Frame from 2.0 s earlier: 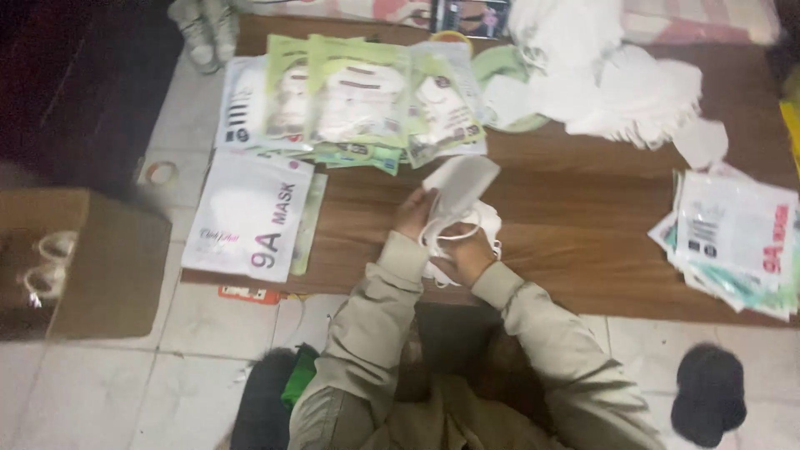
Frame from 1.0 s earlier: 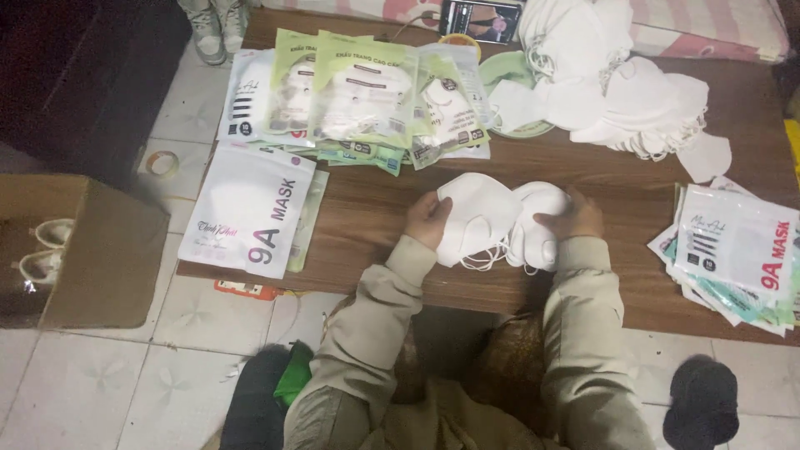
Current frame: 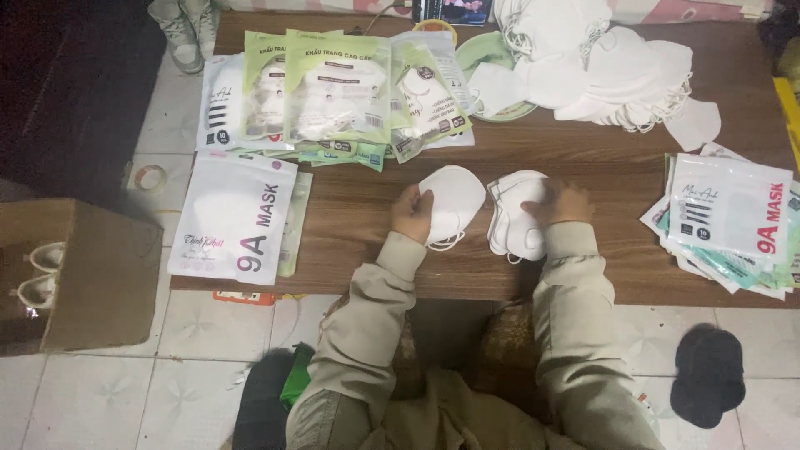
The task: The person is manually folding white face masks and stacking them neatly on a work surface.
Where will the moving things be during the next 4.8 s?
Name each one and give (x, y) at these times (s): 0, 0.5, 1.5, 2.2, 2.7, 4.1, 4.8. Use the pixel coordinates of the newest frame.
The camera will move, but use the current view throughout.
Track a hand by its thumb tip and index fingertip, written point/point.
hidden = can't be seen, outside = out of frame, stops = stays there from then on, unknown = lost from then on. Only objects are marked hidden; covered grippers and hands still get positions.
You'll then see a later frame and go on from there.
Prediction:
stack of white face masks: (451, 201) (452, 202) (460, 217) (454, 213) (447, 203) (453, 215) (451, 214)
white face mask: (520, 207) (522, 207) (469, 218) hidden hidden hidden hidden
right hand: (526, 204)/(546, 184) (539, 197)/(546, 185) (479, 199)/(484, 197) (512, 208)/(546, 182) (538, 186)/(544, 179) (519, 210)/(547, 185) (524, 210)/(544, 191)

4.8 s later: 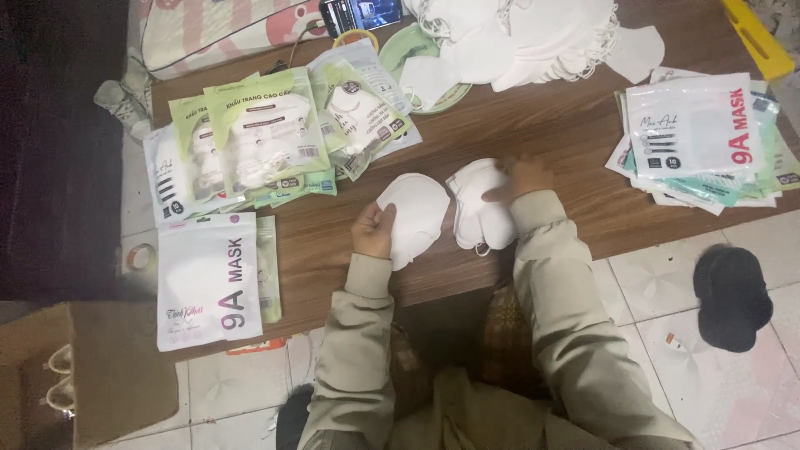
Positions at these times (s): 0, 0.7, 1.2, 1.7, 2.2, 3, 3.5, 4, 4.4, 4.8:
stack of white face masks: (414, 216) (419, 215) (423, 220) (418, 215) (417, 213) (401, 206) (422, 221) (418, 214) (419, 214) (410, 212)
white face mask: (481, 199) (445, 215) (433, 221) hidden hidden hidden hidden hidden hidden hidden
white face mask: hidden hidden hidden (478, 202) (478, 202) (464, 207) (434, 224) hidden hidden hidden
left hand: (387, 205)/(388, 198) (393, 203)/(390, 197) (401, 205)/(400, 199) (395, 205)/(396, 199) (394, 205)/(393, 199) (384, 203)/(380, 197) (405, 206)/(401, 199) (395, 203)/(392, 197) stops
right hand: (484, 193)/(501, 168) (452, 185)/(458, 181) (436, 192)/(442, 190) (474, 193)/(496, 162) (485, 189)/(499, 164) (472, 182)/(476, 176) (440, 199)/(444, 192) (478, 193)/(492, 167) (480, 194)/(496, 167) (491, 169)/(492, 164)

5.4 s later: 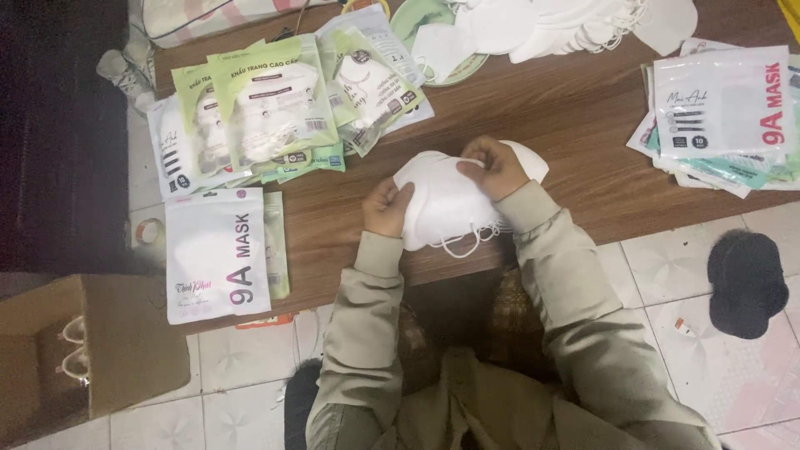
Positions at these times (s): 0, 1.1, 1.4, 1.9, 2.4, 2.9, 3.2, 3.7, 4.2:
white face mask: hidden hidden (492, 182) (492, 182) (496, 175) (498, 166) (498, 148) (454, 204) hidden
left hand: (407, 184)/(404, 176) (422, 192)/(423, 178) (415, 191)/(418, 175) (416, 193)/(418, 177) (415, 194)/(417, 178) (408, 188)/(405, 179) (408, 186)/(404, 180) (424, 179)/(420, 179) (421, 186)/(421, 183)
right hand: (461, 163)/(463, 157) (455, 169)/(461, 164) (488, 177)/(511, 141) (493, 171)/(517, 139) (499, 145)/(505, 140) (505, 135)/(509, 133) (528, 116)/(535, 114) (451, 174)/(455, 167) (490, 172)/(504, 142)

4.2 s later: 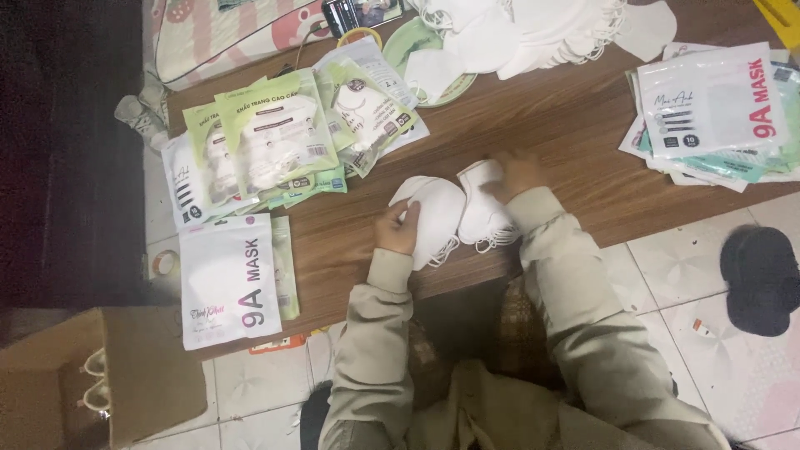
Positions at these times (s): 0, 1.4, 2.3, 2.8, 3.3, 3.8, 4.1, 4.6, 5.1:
stack of white face masks: (430, 215) (418, 214) (431, 222) (424, 217) (421, 216) (412, 214) (420, 219) (438, 227) (438, 222)
white face mask: (485, 200) (486, 203) (452, 221) hidden hidden hidden hidden hidden hidden
white face mask: hidden hidden hidden (482, 208) (482, 208) (478, 221) (455, 227) (449, 229) (445, 220)
left hand: (415, 205)/(416, 201) (390, 202)/(393, 196) (414, 212)/(417, 207) (402, 198)/(403, 194) (393, 197)/(396, 195) (379, 198)/(381, 192) (401, 202)/(402, 196) (418, 209)/(423, 204) (406, 203)/(412, 196)
right hand: (481, 187)/(493, 158) (498, 166)/(497, 157) (447, 197)/(445, 193) (482, 177)/(487, 156) (478, 189)/(482, 162) (478, 194)/(474, 189) (456, 197)/(454, 192) (444, 204)/(441, 194) (435, 210)/(434, 172)

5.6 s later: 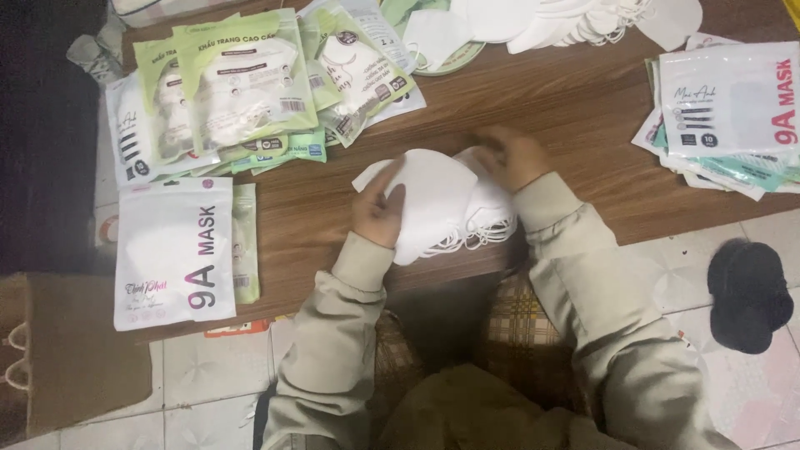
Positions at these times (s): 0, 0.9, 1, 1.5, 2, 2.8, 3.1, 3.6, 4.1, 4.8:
stack of white face masks: (426, 201) (419, 200) (419, 199) (419, 198) (418, 198) (416, 199) (415, 200) (407, 199) (420, 202) (419, 203)
white face mask: hidden (483, 189) (483, 189) (483, 189) (483, 189) (483, 190) (480, 191) (457, 192) (429, 202) hidden
left hand: (401, 186)/(401, 158) (396, 187)/(402, 167) (394, 187)/(399, 166) (395, 185)/(399, 165) (395, 186)/(399, 165) (395, 187)/(398, 166) (394, 187)/(396, 168) (384, 167)/(391, 167) (394, 177)/(398, 175) (391, 177)/(397, 175)
right hand: (479, 154)/(479, 135) (481, 180)/(493, 144) (483, 178)/(495, 149) (483, 178)/(496, 153) (483, 177)/(498, 151) (478, 182)/(499, 160) (489, 171)/(496, 156) (465, 169)/(466, 157) (462, 156)/(463, 149) (481, 177)/(490, 148)

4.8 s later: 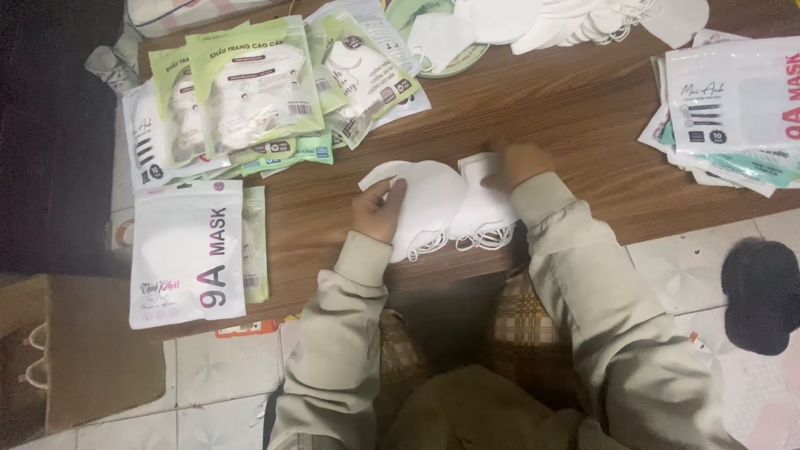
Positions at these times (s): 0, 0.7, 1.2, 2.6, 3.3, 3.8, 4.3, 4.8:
white face mask: (482, 195) (482, 195) (482, 195) (442, 213) (431, 211) hidden hidden hidden
right hand: (485, 178)/(493, 149) (485, 178)/(487, 157) (486, 177)/(493, 150) (447, 179)/(444, 180) (488, 176)/(497, 147) (497, 182)/(508, 173) stops

